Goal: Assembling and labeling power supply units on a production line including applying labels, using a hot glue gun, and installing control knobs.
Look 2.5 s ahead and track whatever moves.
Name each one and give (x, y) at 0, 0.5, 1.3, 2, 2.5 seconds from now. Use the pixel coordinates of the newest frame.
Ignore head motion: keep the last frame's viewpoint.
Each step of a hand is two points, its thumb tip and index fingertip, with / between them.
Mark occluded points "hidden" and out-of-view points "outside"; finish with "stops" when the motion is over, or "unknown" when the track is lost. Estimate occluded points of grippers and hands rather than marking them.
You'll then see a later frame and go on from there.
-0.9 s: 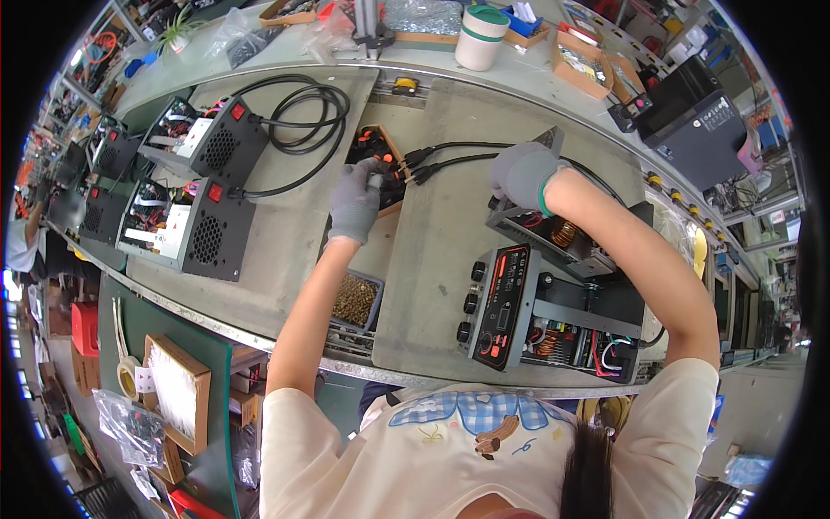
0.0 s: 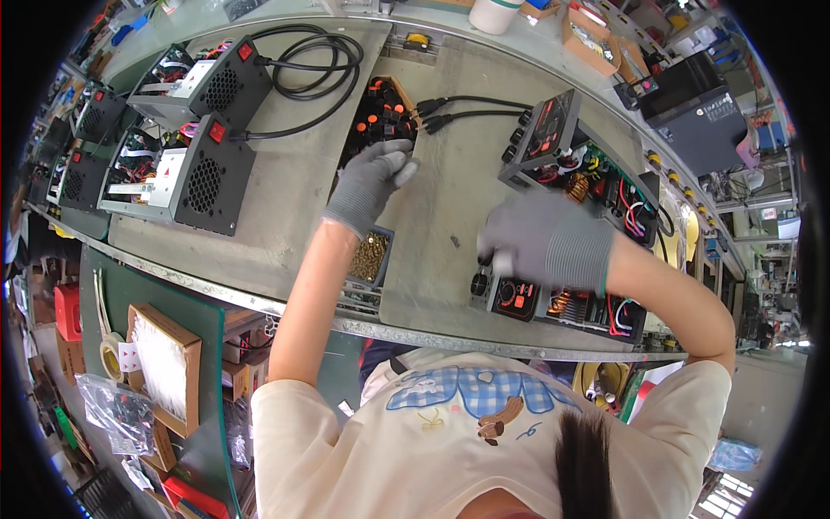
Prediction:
black control knob with orange cap: hidden (462, 189) (517, 150) (527, 152) (526, 153)
left hand: (396, 156)/(402, 146) (449, 182)/(466, 174) (511, 141)/(521, 139) (523, 143)/(529, 144) (520, 144)/(529, 146)
right hand: (509, 261)/(501, 255) (497, 300)/(494, 297) (674, 203)/(679, 193) (659, 197)/(662, 191) (658, 195)/(661, 191)

